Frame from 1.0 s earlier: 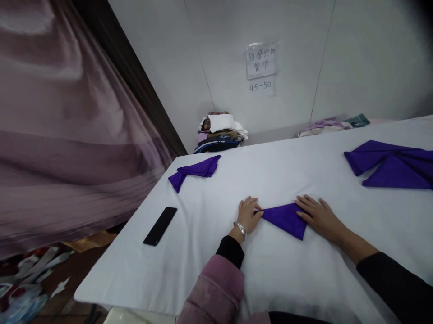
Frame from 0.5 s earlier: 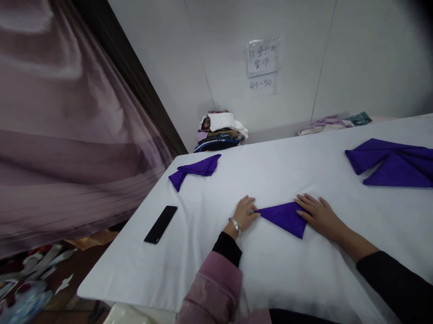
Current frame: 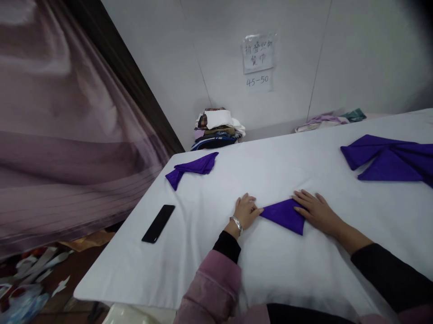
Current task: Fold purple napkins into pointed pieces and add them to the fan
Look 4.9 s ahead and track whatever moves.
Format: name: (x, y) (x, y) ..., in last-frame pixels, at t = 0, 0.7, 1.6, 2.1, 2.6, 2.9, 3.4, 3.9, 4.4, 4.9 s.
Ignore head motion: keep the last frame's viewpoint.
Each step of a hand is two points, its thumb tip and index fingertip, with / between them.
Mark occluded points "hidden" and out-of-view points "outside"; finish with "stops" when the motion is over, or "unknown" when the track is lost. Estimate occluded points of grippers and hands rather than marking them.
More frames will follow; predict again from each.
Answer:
purple napkin folded into a triangle: (287, 214) (285, 214) (284, 214) (288, 211) (280, 198) (279, 200) (283, 201) stops
left hand: (261, 210)/(259, 214) (254, 213)/(255, 213) (291, 235)/(282, 210) (275, 220)/(283, 207) (269, 200)/(272, 199) (267, 201)/(265, 192) (287, 212)/(282, 197) stops
right hand: (296, 208)/(290, 197) (295, 208)/(290, 197) (297, 206)/(290, 196) (311, 209)/(295, 196) (306, 205)/(300, 203) (302, 203)/(300, 200) (318, 196)/(315, 195) (308, 206)/(303, 194) (310, 202)/(309, 207) (307, 205)/(303, 199)

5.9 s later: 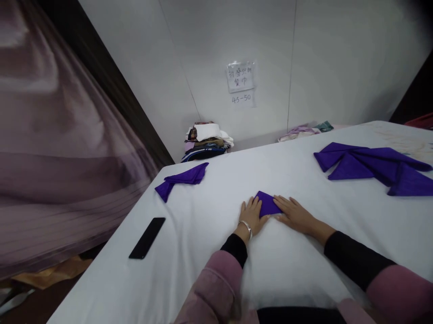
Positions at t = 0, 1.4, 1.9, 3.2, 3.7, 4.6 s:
purple napkin folded into a triangle: (267, 204) (265, 204) (266, 204) (346, 186) (345, 182) (349, 181)
left hand: (270, 215)/(262, 200) (264, 198)/(257, 192) (272, 199)/(268, 195) (339, 195)/(342, 197) (339, 189)/(343, 190) (335, 188)/(344, 188)

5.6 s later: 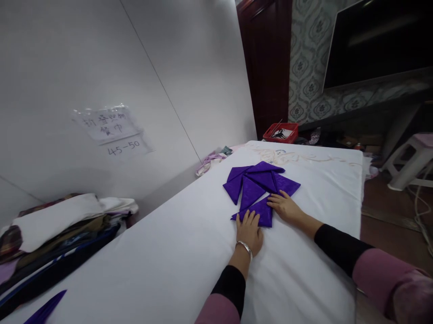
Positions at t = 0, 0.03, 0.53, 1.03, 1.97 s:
left hand: (261, 229)/(260, 215) (262, 230)/(260, 215) (264, 226)/(261, 214) (253, 236)/(253, 220) unknown
right hand: (274, 205)/(266, 204) (274, 205)/(266, 204) (273, 204)/(263, 202) (272, 217)/(259, 211) (268, 219)/(262, 209)

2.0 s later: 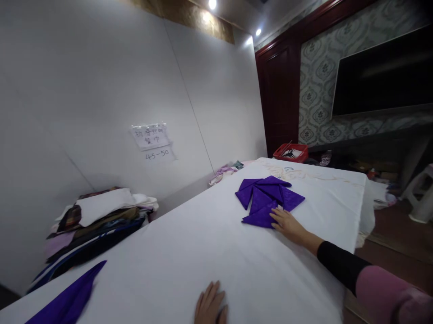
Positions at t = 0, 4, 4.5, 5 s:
right hand: (274, 223)/(269, 214) (280, 224)/(269, 217) (281, 226)/(269, 218) (262, 227)/(259, 218)

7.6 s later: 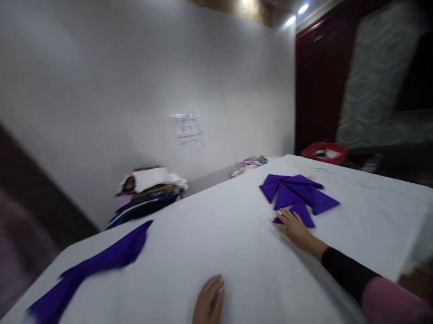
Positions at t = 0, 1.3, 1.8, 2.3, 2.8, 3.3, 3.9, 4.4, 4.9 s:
purple cloth napkin: (116, 253) (117, 257) (170, 254) (219, 298) outside (214, 317) (236, 301) (234, 298) (232, 295)
left hand: (221, 293)/(222, 281) (117, 272)/(123, 266) (205, 273)/(205, 267) (240, 313)/(237, 316) (216, 270)/(212, 284) (113, 280)/(108, 297) outside outside outside

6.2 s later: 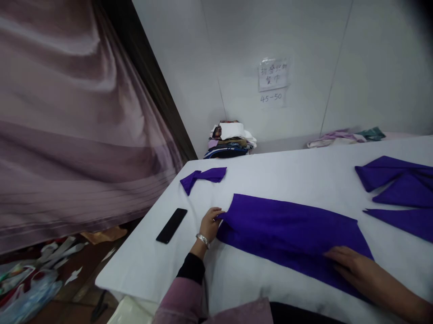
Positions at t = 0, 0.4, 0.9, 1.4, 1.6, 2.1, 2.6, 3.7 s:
purple cloth napkin: (288, 232) (290, 233) (288, 229) (288, 237) (287, 236) (287, 237) (287, 175) (283, 216)
left hand: (221, 218)/(226, 213) (232, 199)/(232, 200) (229, 188)/(229, 184) (214, 230)/(223, 224) (217, 214)/(225, 208) (243, 198)/(243, 194) (227, 160)/(228, 159) (227, 215)/(227, 211)
right hand: (332, 265)/(321, 259) (354, 234)/(347, 232) (371, 225)/(361, 219) unknown

